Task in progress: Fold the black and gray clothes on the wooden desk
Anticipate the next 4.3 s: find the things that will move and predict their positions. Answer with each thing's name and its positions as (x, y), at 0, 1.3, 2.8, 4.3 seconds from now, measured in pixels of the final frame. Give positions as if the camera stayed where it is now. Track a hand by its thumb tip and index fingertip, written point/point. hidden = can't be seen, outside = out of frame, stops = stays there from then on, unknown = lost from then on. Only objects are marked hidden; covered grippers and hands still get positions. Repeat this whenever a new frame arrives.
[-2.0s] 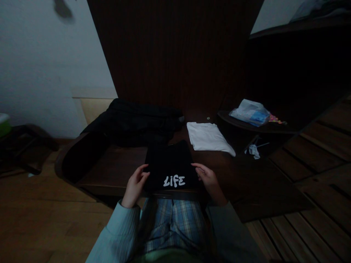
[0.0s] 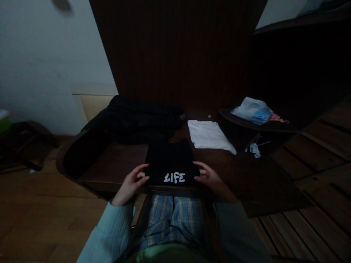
left hand: (149, 177)/(148, 165) (145, 165)/(145, 160) (152, 150)/(150, 148) (151, 142)/(151, 139)
right hand: (195, 178)/(192, 163) (195, 170)/(195, 163) (191, 152)/(190, 147) (187, 146)/(190, 140)

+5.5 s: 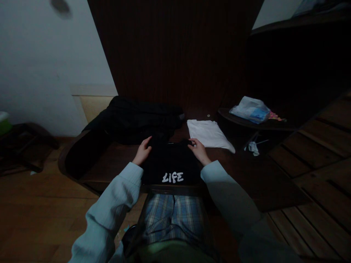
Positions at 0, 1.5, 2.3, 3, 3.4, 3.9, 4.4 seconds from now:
left hand: (150, 148)/(152, 137) (150, 163)/(145, 151) (154, 178)/(155, 171) (148, 177)/(145, 167) (150, 178)/(144, 169) (149, 175)/(149, 167) (158, 191)/(160, 180)
right hand: (189, 146)/(188, 141) (198, 168)/(196, 159) (196, 176)/(196, 164) (200, 179)/(197, 166) (200, 176)/(198, 165) (200, 172)/(197, 167) (201, 179)/(200, 170)

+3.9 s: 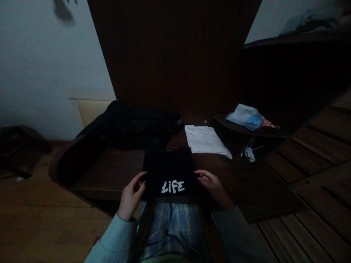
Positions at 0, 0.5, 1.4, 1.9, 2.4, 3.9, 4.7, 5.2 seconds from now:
black T-shirt with white Life print: (169, 172) (170, 173) (169, 176) (168, 195) (172, 205) (208, 137) (205, 138) (205, 138)
left hand: (146, 182)/(146, 174) (155, 200)/(157, 187) (146, 192)/(147, 197) unknown
right hand: (198, 179)/(194, 174) (199, 186)/(198, 176) (195, 198)/(191, 203) (199, 213)/(192, 206) (201, 207)/(194, 198) (224, 137)/(229, 131) (201, 142)/(201, 142) (204, 142)/(203, 142)

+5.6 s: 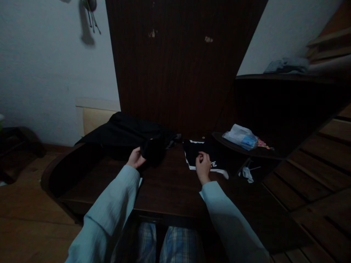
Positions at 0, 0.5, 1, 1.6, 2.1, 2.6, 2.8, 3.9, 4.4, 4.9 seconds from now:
plain black garment: (133, 137) (137, 151) (144, 157) (150, 168) (161, 192) (159, 194) (159, 198) (158, 194) (158, 195) (157, 197)
left hand: (143, 145)/(150, 141) (174, 184)/(178, 184) (145, 158)/(149, 149) (159, 168)/(159, 170) (167, 163)/(170, 160) (147, 159)/(150, 160) (146, 160)/(150, 161) (143, 154)/(142, 156) (143, 153)/(146, 150) (146, 163)/(148, 162)
right hand: (200, 157)/(198, 153) (168, 166)/(170, 168) (182, 166)/(180, 165) (179, 159)/(178, 158) (177, 170)/(169, 168) (174, 170)/(169, 174) (176, 168)/(172, 172) (175, 168)/(170, 171) (172, 170)/(166, 172) (172, 171)/(167, 174)

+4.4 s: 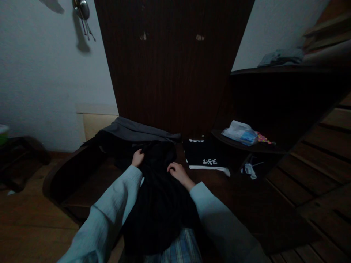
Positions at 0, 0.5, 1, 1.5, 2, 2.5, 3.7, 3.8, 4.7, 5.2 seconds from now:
plain black garment: (158, 196) (157, 198) (158, 197) (159, 195) (159, 193) (155, 197) (160, 204) (160, 204) (159, 207) (157, 205)
left hand: (143, 155)/(146, 152) (145, 165)/(147, 164) (145, 166)/(151, 161) (152, 158)/(153, 155) (155, 154)/(156, 148) (146, 162)/(152, 159) (158, 170)/(154, 171) (156, 170)/(155, 169) (147, 165)/(149, 161) (146, 157)/(147, 156)
right hand: (172, 170)/(166, 173) (171, 171)/(167, 174) (172, 169)/(167, 173) (172, 170)/(167, 172) (171, 173)/(168, 176) (174, 175)/(171, 179) (187, 165)/(183, 161) (188, 166)/(183, 163) (186, 170)/(183, 173) (175, 172)/(173, 170)

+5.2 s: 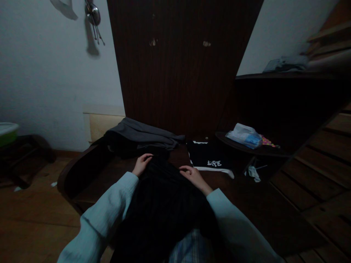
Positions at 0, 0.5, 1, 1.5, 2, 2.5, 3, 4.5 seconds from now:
left hand: (152, 157)/(153, 156) (154, 158)/(155, 157) (156, 159)/(155, 159) (139, 152)/(140, 151) (139, 152)/(140, 151) (151, 157)/(151, 157) (149, 156)/(149, 155) (129, 152)/(132, 152)
right hand: (181, 172)/(179, 170) (184, 174)/(184, 172) (195, 165)/(194, 164) (186, 166)/(186, 167) (184, 171)/(186, 171) (182, 171)/(183, 168) (184, 168)/(184, 169) (179, 176)/(181, 169)

